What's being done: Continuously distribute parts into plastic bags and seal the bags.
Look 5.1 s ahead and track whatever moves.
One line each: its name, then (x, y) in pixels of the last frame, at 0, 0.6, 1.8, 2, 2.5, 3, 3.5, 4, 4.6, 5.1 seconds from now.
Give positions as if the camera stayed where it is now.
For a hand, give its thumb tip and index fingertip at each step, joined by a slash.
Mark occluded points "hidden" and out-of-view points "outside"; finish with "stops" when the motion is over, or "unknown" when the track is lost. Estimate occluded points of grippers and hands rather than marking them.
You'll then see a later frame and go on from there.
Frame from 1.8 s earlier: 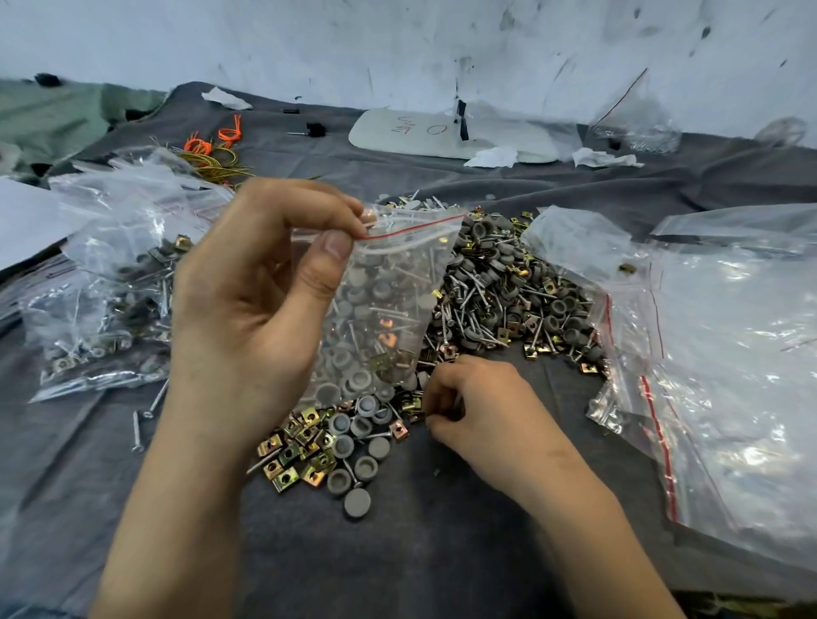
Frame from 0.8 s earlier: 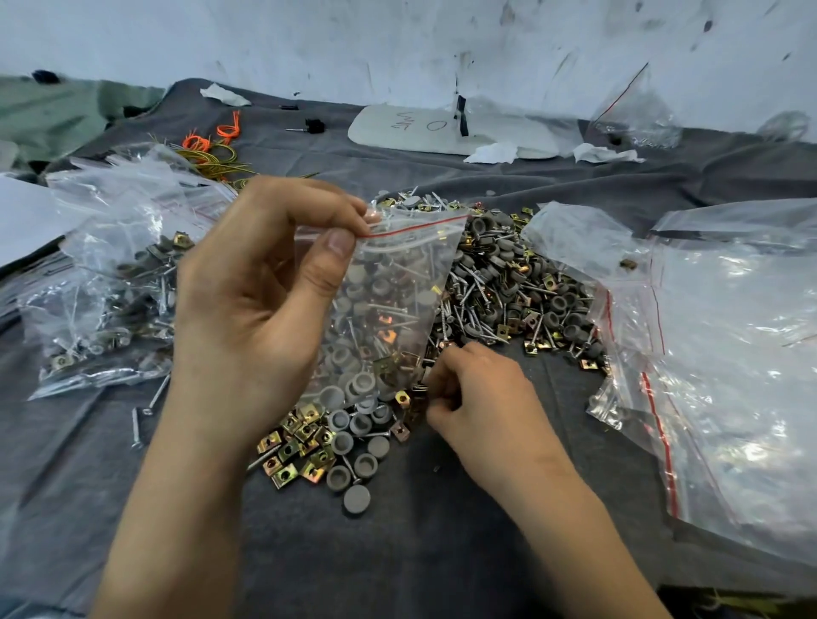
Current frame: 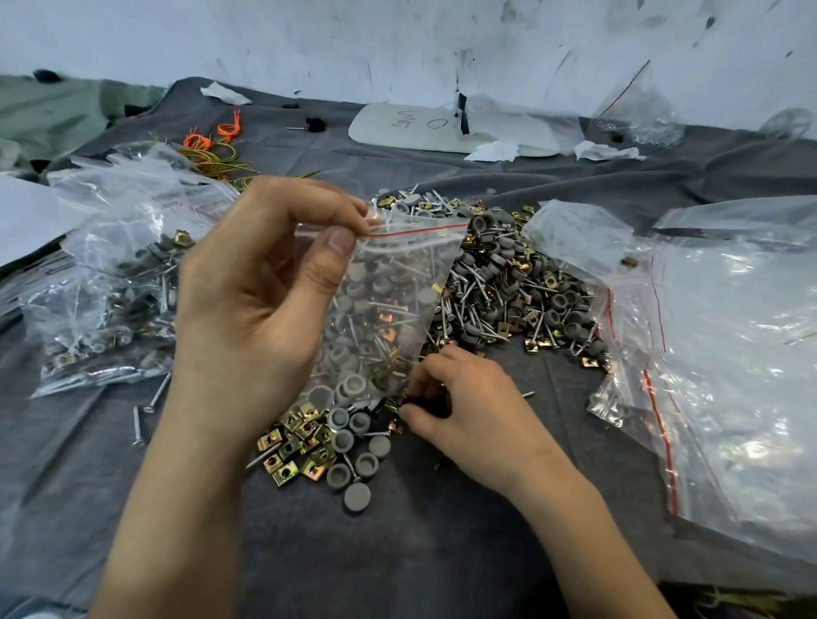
clear zip bag with red stripe: (379, 309) (372, 305) (462, 331) (482, 370) (427, 298) (405, 307) (486, 357) (491, 355) (501, 361) (505, 362)
brass clip nut: hidden hidden (392, 450) (392, 450) (392, 450) (387, 422) (537, 262) (523, 296) hidden hidden
left hand: (347, 229)/(360, 222) (335, 224)/(348, 220) (444, 267)/(470, 280) (483, 289)/(500, 309) (387, 228)/(408, 229) (363, 235)/(385, 231) (478, 294)/(490, 311) (485, 289)/(499, 309) (473, 282)/(489, 231) (463, 300)/(459, 169)
right hand: (393, 404)/(407, 394) (389, 387)/(402, 391) (559, 251)/(592, 246) (550, 255)/(548, 251) (424, 443)/(425, 441) (377, 423)/(392, 429) (540, 277)/(526, 264) (548, 278)/(524, 256) (576, 323)/(567, 307) (592, 323)/(583, 304)

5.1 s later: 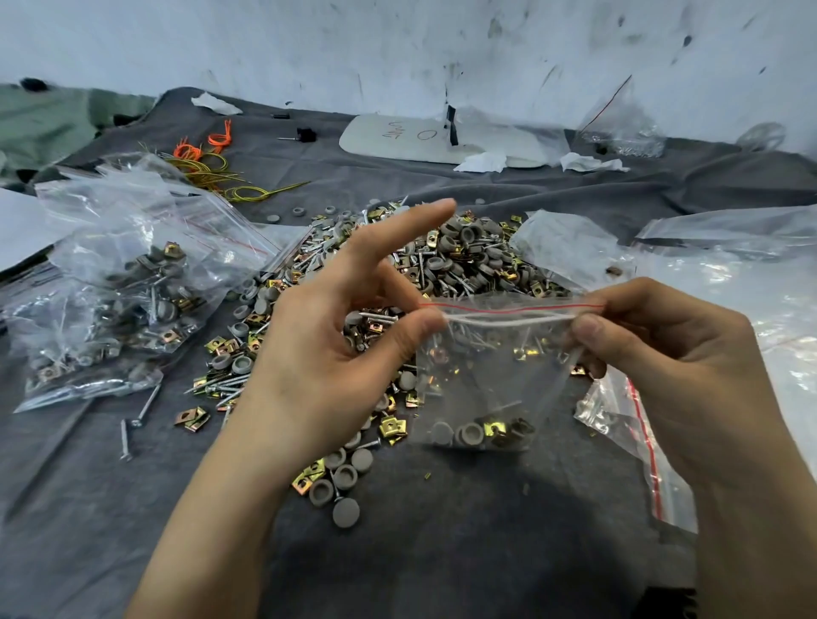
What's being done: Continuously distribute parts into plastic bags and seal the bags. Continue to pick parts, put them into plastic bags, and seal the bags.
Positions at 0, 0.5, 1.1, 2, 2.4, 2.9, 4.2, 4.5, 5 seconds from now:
clear zip bag with red stripe: (492, 373) (489, 375) (488, 377) (484, 390) (483, 389) (474, 389) (423, 340) (223, 274) (169, 275)
left hand: (450, 313)/(444, 188) (459, 321)/(453, 312) (468, 319)/(467, 318) (497, 331)/(487, 333) (493, 330)/(488, 336) (493, 330)/(480, 332) (390, 312)/(396, 360) (191, 239)/(205, 287) (490, 325)/(497, 271)
right hand: (573, 335)/(566, 316) (562, 338)/(555, 331) (521, 340)/(522, 336) (484, 351)/(500, 341) (492, 346)/(501, 338) (496, 362)/(514, 337) (593, 296)/(556, 296) (571, 306)/(536, 306) (567, 354)/(567, 356)

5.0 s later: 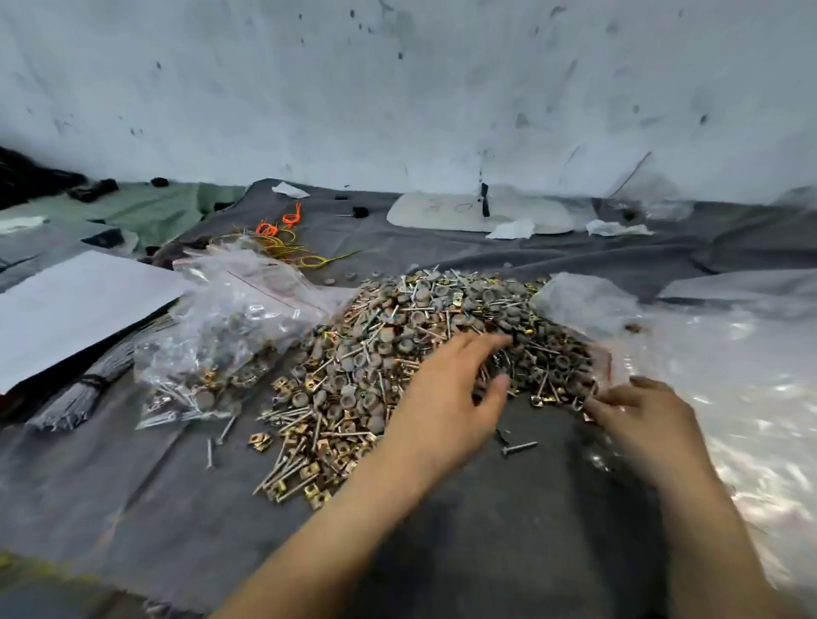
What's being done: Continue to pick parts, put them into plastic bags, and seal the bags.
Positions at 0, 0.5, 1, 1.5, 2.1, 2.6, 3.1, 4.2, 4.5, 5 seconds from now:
clear zip bag with red stripe: hidden (669, 393) (688, 373) (603, 358) (537, 457) (545, 474) (539, 480) (504, 362) (540, 395) (512, 366)
silver screw: (520, 448) (520, 448) (520, 448) (520, 448) (520, 448) hidden hidden (595, 350) (564, 366) (524, 407)
left hand: (502, 370)/(508, 326) (491, 385)/(524, 373) (490, 392)/(519, 388) (513, 379)/(507, 334) (478, 351)/(507, 351) (515, 413)/(527, 413) (513, 397)/(511, 420) (488, 379)/(494, 376) (538, 419)/(539, 419) (495, 378)/(496, 378)
right hand: (582, 402)/(583, 404) (597, 396)/(617, 386) (736, 371)/(721, 365) (681, 319)/(695, 322) (591, 374)/(583, 376) (548, 369)/(570, 345) (514, 391)/(518, 387) (582, 357)/(582, 330) (559, 349)/(558, 339) (603, 339)/(595, 335)

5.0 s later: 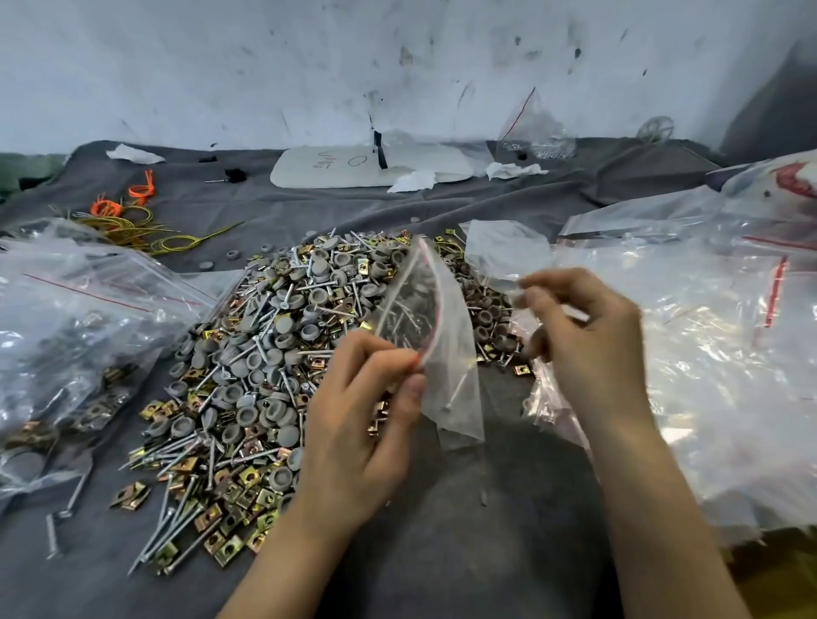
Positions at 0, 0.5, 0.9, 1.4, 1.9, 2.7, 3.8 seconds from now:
clear zip bag with red stripe: (434, 342) (413, 337) (472, 361) (426, 359) (426, 359) (449, 364) (442, 364)
silver screw: (456, 392) (454, 414) (478, 447) (419, 450) (419, 450) hidden hidden
left hand: (416, 361)/(418, 359) (367, 344)/(379, 346) (422, 362)/(433, 347) (346, 340)/(360, 327) (348, 339)/(362, 326) (381, 355)/(396, 337) (411, 355)/(423, 343)
right hand: (525, 289)/(517, 287) (467, 343)/(473, 343) (555, 252)/(563, 249) (520, 368)/(492, 351) (503, 363)/(491, 355) (505, 285)/(504, 291) (433, 285)/(428, 270)

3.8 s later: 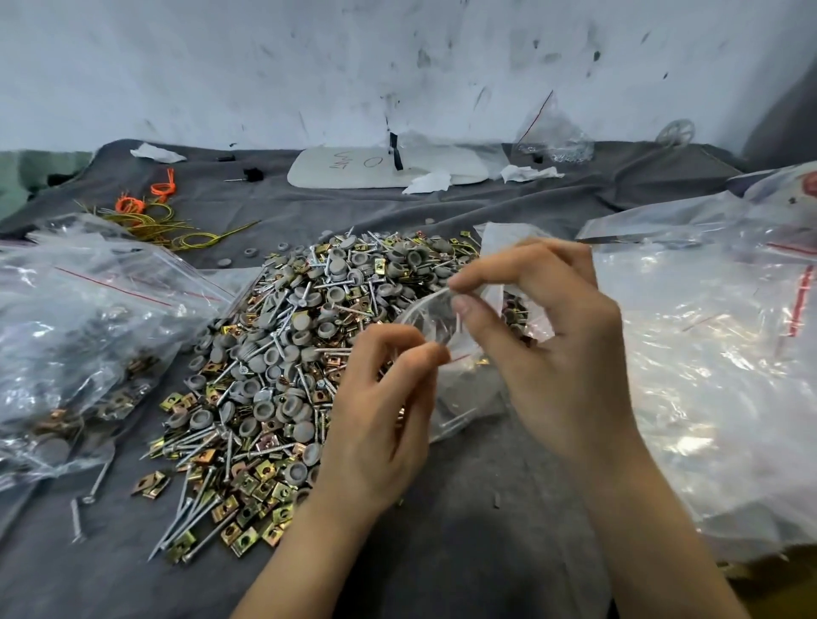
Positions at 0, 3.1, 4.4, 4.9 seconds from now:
clear zip bag with red stripe: (460, 364) (440, 350) (400, 358) (402, 355)
left hand: (428, 355)/(440, 343) (386, 330)/(400, 317) (316, 331)/(336, 313) (311, 330)/(322, 309)
right hand: (453, 286)/(449, 270) (421, 268)/(424, 212) (445, 360)/(438, 346) (444, 356)/(444, 342)

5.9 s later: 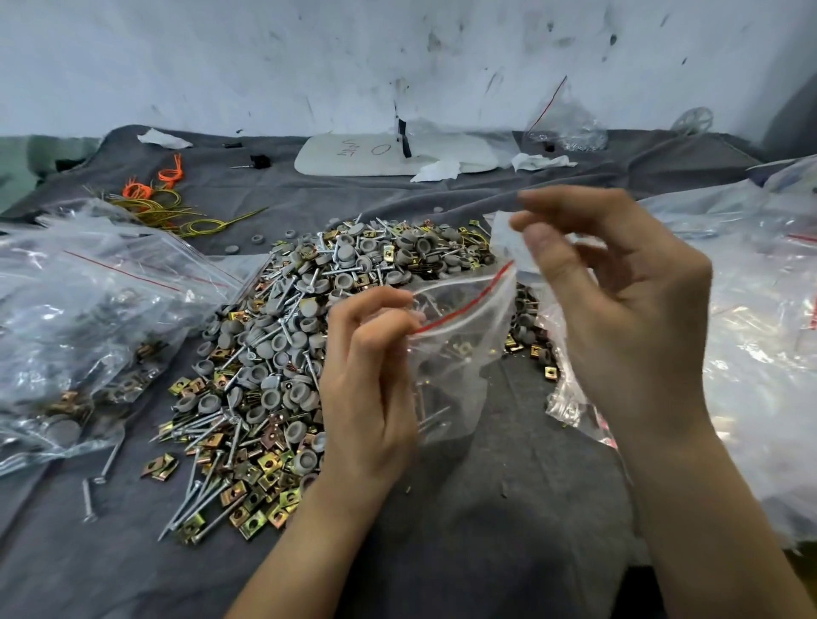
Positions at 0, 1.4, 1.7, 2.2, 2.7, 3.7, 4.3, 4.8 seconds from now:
clear zip bag with red stripe: (453, 357) (452, 356) (427, 340) (423, 336) (423, 336) (454, 347) (489, 371) (429, 341)
left hand: (396, 319)/(407, 312) (395, 325)/(409, 316) (353, 311)/(369, 298) (332, 312)/(350, 296) (339, 312)/(357, 296) (391, 319)/(404, 307) (447, 337)/(459, 329) (360, 311)/(372, 297)
right hand: (526, 220)/(523, 189) (485, 254)/(464, 245) (549, 251)/(545, 224) (508, 348)/(514, 332) (501, 328)/(504, 320) (538, 364)/(542, 348) (505, 298)/(496, 292) (484, 311)/(479, 289)

